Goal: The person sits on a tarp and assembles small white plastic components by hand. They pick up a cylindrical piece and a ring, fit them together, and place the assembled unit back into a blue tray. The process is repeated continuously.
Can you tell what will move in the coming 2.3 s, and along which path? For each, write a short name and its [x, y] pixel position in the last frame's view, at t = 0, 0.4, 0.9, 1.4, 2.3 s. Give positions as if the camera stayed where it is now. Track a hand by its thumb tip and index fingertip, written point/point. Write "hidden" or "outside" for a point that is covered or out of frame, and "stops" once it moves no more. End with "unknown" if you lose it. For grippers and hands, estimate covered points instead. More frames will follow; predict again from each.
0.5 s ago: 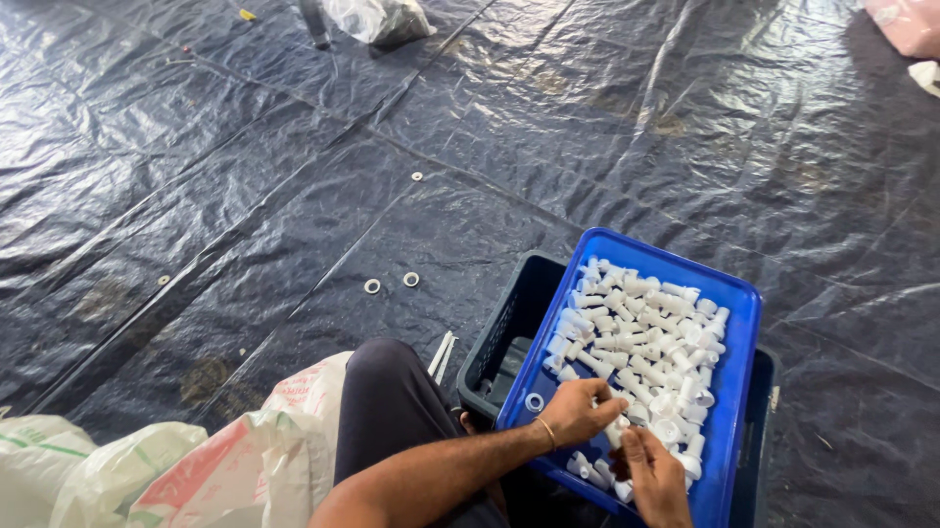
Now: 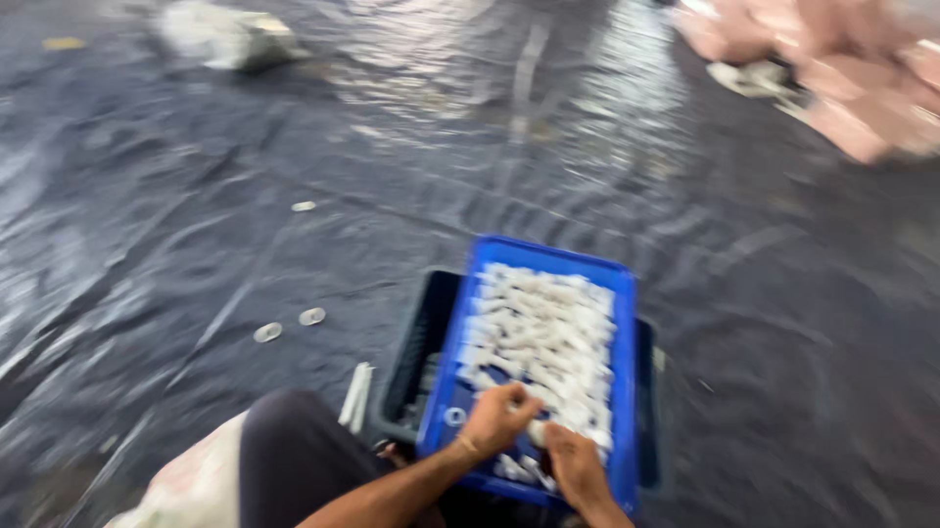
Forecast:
white plastic tap fitting: [538, 433] [535, 440] [544, 457] [533, 431] [536, 439]
left hand: [537, 401]/[525, 406] [539, 406]/[526, 415] [540, 409]/[530, 432] [508, 384]/[528, 420] [523, 397]/[522, 425]
right hand: [541, 434]/[537, 435] [535, 447]/[546, 447] [535, 462]/[550, 441] [543, 451]/[555, 426] [549, 463]/[544, 445]

